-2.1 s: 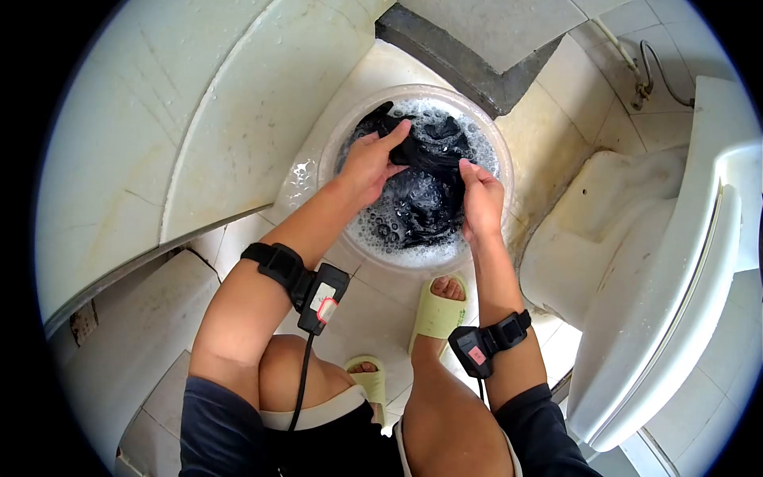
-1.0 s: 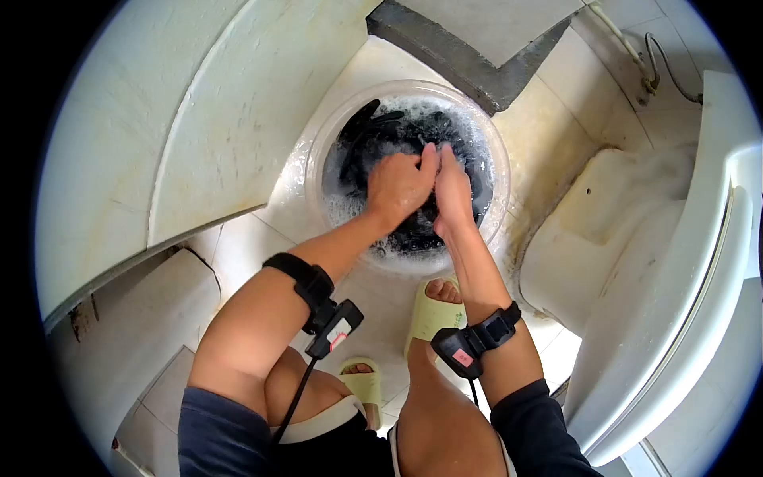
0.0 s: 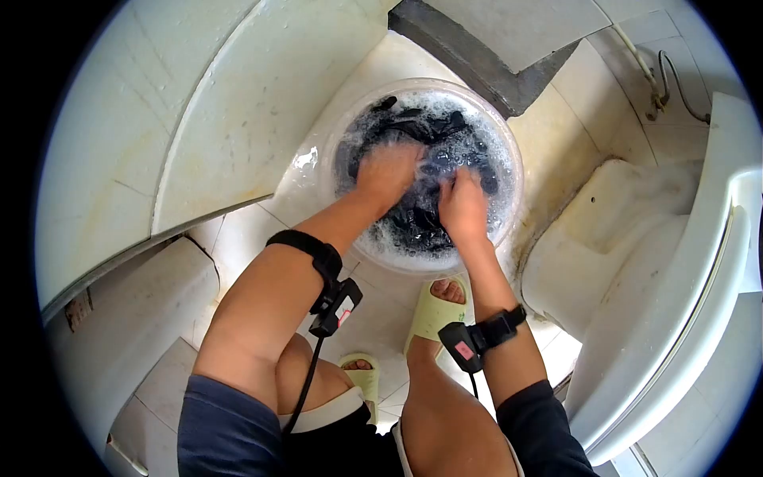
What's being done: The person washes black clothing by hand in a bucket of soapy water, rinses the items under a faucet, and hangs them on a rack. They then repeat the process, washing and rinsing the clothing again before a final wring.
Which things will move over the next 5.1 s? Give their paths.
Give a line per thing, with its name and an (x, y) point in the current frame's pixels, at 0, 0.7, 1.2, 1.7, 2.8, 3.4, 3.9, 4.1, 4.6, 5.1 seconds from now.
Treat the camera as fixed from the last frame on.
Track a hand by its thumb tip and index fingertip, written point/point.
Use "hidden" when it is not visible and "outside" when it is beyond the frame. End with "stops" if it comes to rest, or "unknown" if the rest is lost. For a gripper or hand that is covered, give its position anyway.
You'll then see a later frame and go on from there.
small black garment: (429, 185) (433, 181) (431, 184) (462, 188) (479, 187) (455, 182) (419, 163) (428, 173) (447, 173) (430, 190)
left hand: (419, 158)/(412, 152) (426, 139)/(419, 152) (430, 154)/(411, 155) (435, 218)/(434, 207) (446, 210)/(447, 188) (455, 152)/(436, 155) (393, 78)/(400, 87) (403, 117)/(394, 113) (429, 168)/(432, 153) (430, 161)/(417, 165)
right hand: (445, 178)/(455, 169) (444, 151)/(445, 164) (445, 158)/(435, 169) (480, 160)/(483, 160) (514, 172)/(515, 160) (483, 169)/(485, 149) (448, 186)/(458, 187) (456, 206)/(468, 197) (473, 153)/(466, 168) (447, 157)/(450, 166)

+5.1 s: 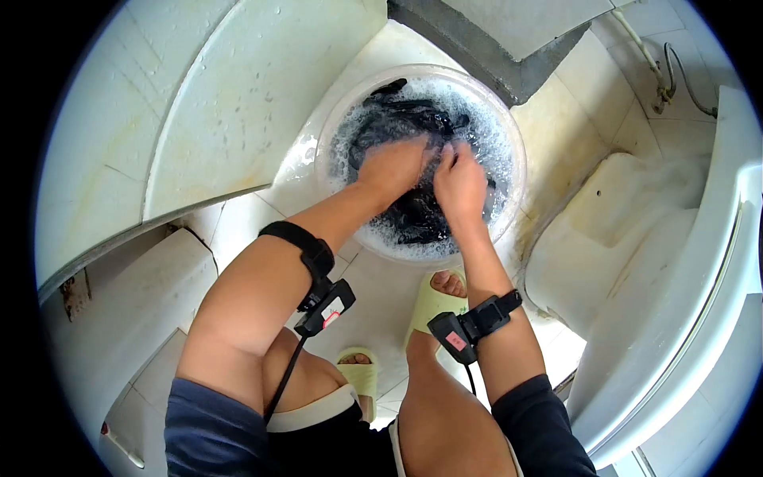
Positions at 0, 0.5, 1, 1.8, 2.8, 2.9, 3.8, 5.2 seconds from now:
small black garment: (429, 179) (446, 191) (443, 185) (447, 174) (443, 191) (437, 189) (446, 183) (433, 168)
left hand: (429, 149)/(416, 153) (451, 157)/(430, 167) (443, 136)/(438, 154) (441, 143)/(437, 161) (448, 134)/(436, 145) (438, 142)/(425, 148) (444, 147)/(435, 150) (424, 152)/(415, 156)
right hand: (447, 145)/(451, 154) (453, 146)/(435, 159) (458, 151)/(451, 147) (446, 150)/(437, 151) (462, 136)/(435, 140) (453, 142)/(432, 150) (454, 135)/(434, 140) (452, 172)/(453, 175)

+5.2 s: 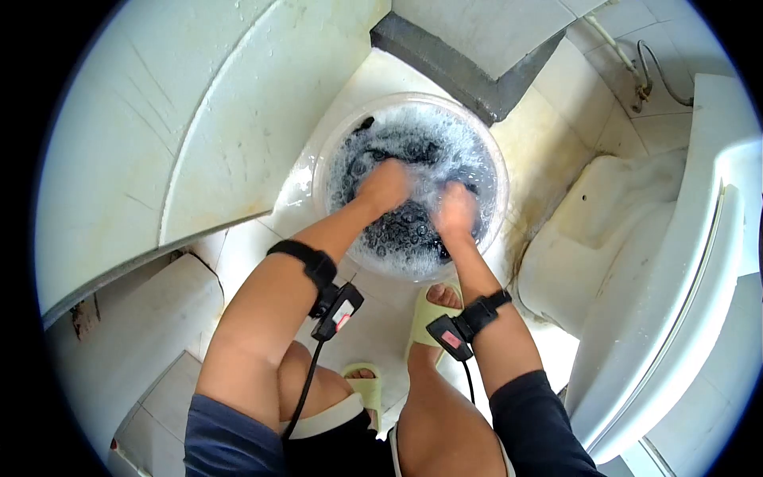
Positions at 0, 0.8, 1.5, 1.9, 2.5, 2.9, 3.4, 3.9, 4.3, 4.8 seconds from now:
small black garment: (422, 188) (454, 165) (452, 176) (427, 183) (397, 197) (418, 176) (424, 193) (422, 186) (398, 187) (433, 201)
left hand: (413, 174)/(404, 178) (421, 142)/(442, 153) (447, 191)/(449, 171) (432, 147)/(445, 149) (431, 130)/(408, 146) (422, 139)/(417, 139) (414, 169)/(419, 154) (432, 129)/(430, 137) (406, 136)/(402, 130) (427, 185)/(438, 167)
right hand: (439, 190)/(441, 193) (484, 131)/(469, 144) (468, 152)/(438, 158) (459, 156)/(419, 169) (380, 215)/(388, 215) (406, 188)/(430, 168) (428, 190)/(432, 176) (434, 170)/(419, 182) (389, 190)/(397, 186) (432, 174)/(423, 190)

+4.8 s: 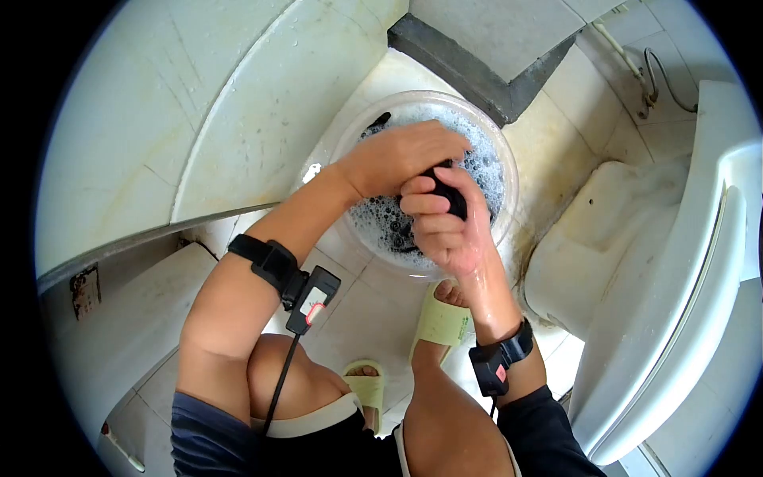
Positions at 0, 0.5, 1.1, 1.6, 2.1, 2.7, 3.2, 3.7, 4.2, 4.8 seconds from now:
small black garment: (446, 191) (419, 175) (452, 185) (442, 173) (436, 165) (647, 364) (725, 209) outside outside outside
left hand: (441, 176)/(452, 158) (406, 178)/(401, 166) (446, 152)/(442, 204) (431, 148)/(432, 193) (410, 143)/(405, 145) (355, 324)/(407, 312) unknown
right hand: (446, 164)/(437, 178) (426, 174)/(431, 172) (440, 174)/(452, 168) (434, 169)/(443, 155) (426, 177)/(453, 173) (673, 353)/(629, 323) (744, 178)/(697, 151) outside outside outside

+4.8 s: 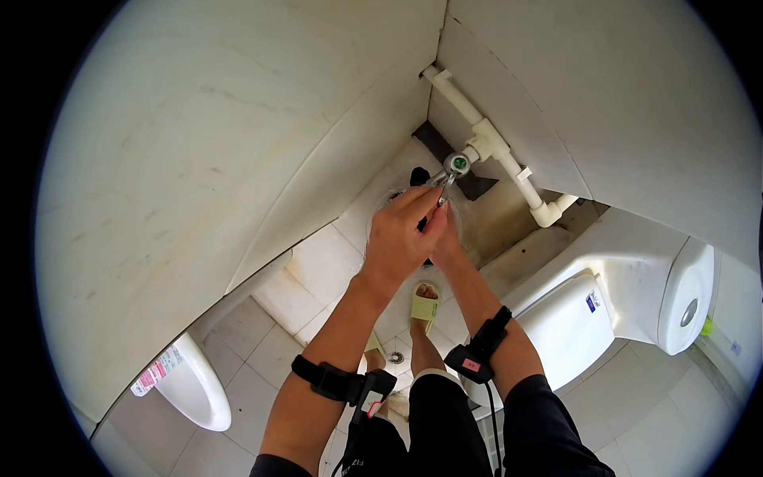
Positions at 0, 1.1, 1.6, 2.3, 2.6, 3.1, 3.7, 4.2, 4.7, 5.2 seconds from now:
small black garment: (421, 191) (429, 180) (421, 187) (430, 201) (415, 193) (424, 178) (417, 187) (430, 200) (452, 248) (395, 442)
left hand: (443, 206)/(439, 187) (432, 170)/(430, 170) (410, 164)/(415, 173) (423, 161)/(424, 176) (407, 164)/(404, 168) (431, 152)/(430, 171) (410, 166)/(403, 163) (419, 169)/(415, 174) (433, 192)/(437, 174) (376, 413)/(414, 392)
right hand: (422, 197)/(426, 184) (445, 180)/(439, 178) (439, 176)/(428, 178) (432, 182)/(417, 190) (422, 187)/(421, 182) (430, 180)/(422, 179) (428, 171)/(417, 173) (442, 182)/(428, 195) (472, 230)/(451, 236) (402, 420)/(368, 422)

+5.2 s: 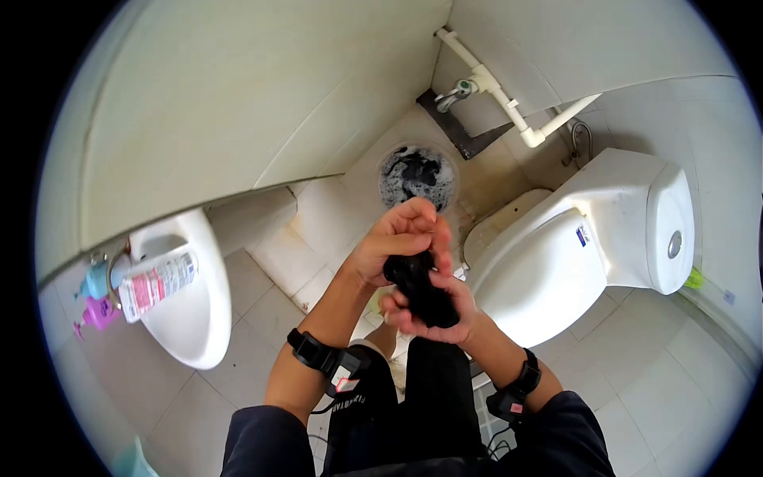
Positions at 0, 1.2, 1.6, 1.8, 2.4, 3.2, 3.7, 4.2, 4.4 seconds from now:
small black garment: (420, 286) outside outside outside outside hidden hidden hidden hidden
left hand: (409, 222)/(441, 212) outside outside outside outside unknown
right hand: (426, 265)/(389, 280) outside outside outside outside unknown

